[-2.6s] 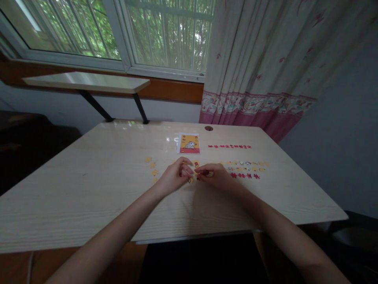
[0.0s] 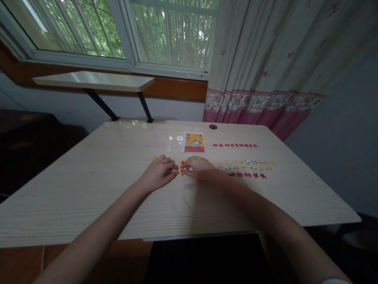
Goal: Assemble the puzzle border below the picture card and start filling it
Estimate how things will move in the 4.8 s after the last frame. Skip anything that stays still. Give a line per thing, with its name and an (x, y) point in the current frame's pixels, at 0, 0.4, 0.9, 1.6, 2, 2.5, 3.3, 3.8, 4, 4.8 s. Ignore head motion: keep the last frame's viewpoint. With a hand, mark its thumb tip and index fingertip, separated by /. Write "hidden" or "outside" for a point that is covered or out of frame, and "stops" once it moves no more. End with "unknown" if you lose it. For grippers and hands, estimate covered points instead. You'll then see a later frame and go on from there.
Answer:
right hand: (183, 172)/(181, 170) (183, 174)/(183, 171) (184, 169)/(184, 165) (183, 169)/(183, 165) (184, 168)/(183, 165) (184, 169)/(183, 165) (184, 170)/(183, 169) (185, 168)/(183, 166) (187, 165)/(183, 164) (189, 165)/(182, 165)

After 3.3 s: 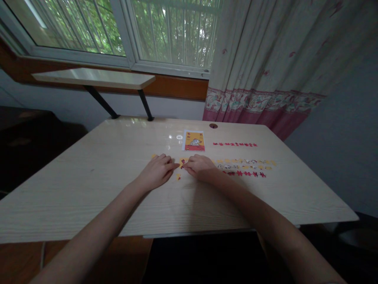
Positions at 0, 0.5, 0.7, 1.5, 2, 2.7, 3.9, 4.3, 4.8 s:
yellow puzzle piece with red spot: (178, 177) (178, 177) (178, 177) (178, 177) (179, 178) (182, 183) (179, 164) (180, 166) (181, 170)
right hand: (184, 169)/(183, 168) (186, 166)/(183, 165) (188, 163)/(183, 162) (190, 164)/(182, 163) (181, 178)/(180, 175) (183, 184)/(184, 181) (184, 164)/(183, 163) (185, 165)/(184, 164) (184, 171)/(185, 169)

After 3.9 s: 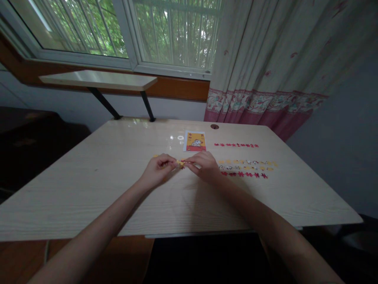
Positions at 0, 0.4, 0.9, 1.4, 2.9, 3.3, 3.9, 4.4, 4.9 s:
left hand: (177, 164)/(177, 166) (177, 164)/(178, 166) (175, 172)/(179, 171) (175, 173)/(179, 173) (175, 173)/(179, 171) (175, 173)/(179, 171) (151, 157)/(153, 154) (154, 158)/(153, 156) (149, 159)/(150, 156)
right hand: (185, 164)/(185, 163) (186, 165)/(186, 165) (185, 171)/(186, 170) (186, 171)/(185, 169) (204, 168)/(203, 163) (204, 168)/(203, 162) (207, 163)/(205, 160) (217, 158)/(216, 160) (215, 162)/(214, 163)

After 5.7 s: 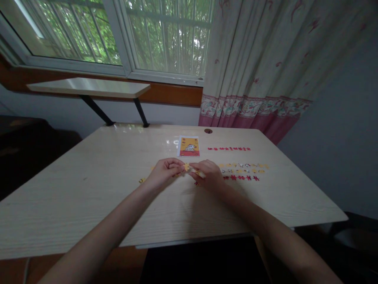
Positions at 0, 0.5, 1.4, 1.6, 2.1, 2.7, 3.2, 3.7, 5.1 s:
plain yellow puzzle piece: (187, 167) (188, 169) (177, 179) (175, 184) (163, 173) stops
right hand: (190, 173)/(189, 166) (191, 172)/(190, 168) (178, 183)/(179, 178) (177, 186)/(178, 182) (165, 174)/(166, 172) (198, 175)/(197, 174) (202, 184)/(202, 184) (195, 185)/(194, 186) (203, 172)/(201, 173)

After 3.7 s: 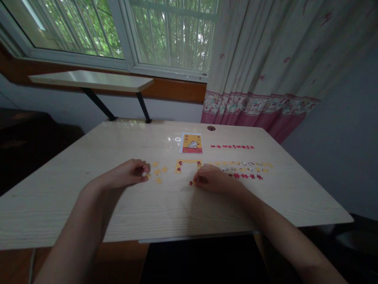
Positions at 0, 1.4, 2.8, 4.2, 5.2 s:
yellow puzzle piece with dark marking: (146, 174) (143, 177) (195, 165) (201, 174) (200, 174)
left hand: (147, 179)/(146, 176) (144, 179)/(141, 176) (194, 167)/(195, 155) (176, 167)/(178, 162) (176, 169)/(179, 163)
right hand: (197, 182)/(196, 184) (205, 169)/(203, 170) (197, 170)/(196, 166) (204, 175)/(205, 175) (202, 176)/(203, 177)

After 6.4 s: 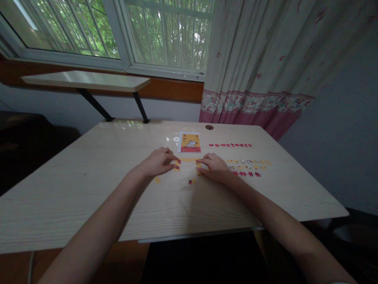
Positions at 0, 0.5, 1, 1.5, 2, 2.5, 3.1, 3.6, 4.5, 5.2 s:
yellow puzzle piece with red patch: (191, 182) (191, 182) (191, 182) (191, 182) (191, 182) (191, 183) (191, 188) (186, 190) stops
plain yellow puzzle piece: hidden hidden hidden (153, 164) (152, 164) (152, 164) (157, 160) (179, 163) (194, 163) (173, 161)
left hand: (177, 166)/(178, 160) (175, 163)/(177, 158) (155, 161)/(157, 160) (154, 166)/(156, 164) (153, 166)/(152, 165) (152, 167)/(152, 166) (158, 160)/(157, 161) (179, 164)/(181, 162) (164, 157)/(164, 157) (154, 170)/(155, 168)
right hand: (198, 169)/(198, 162) (199, 168)/(197, 162) (197, 176)/(195, 174) (203, 169)/(200, 168) (203, 169)/(200, 169) (196, 183)/(195, 182) (196, 186)/(194, 187) (191, 176)/(188, 172) (195, 167)/(195, 163) (174, 161)/(175, 160)

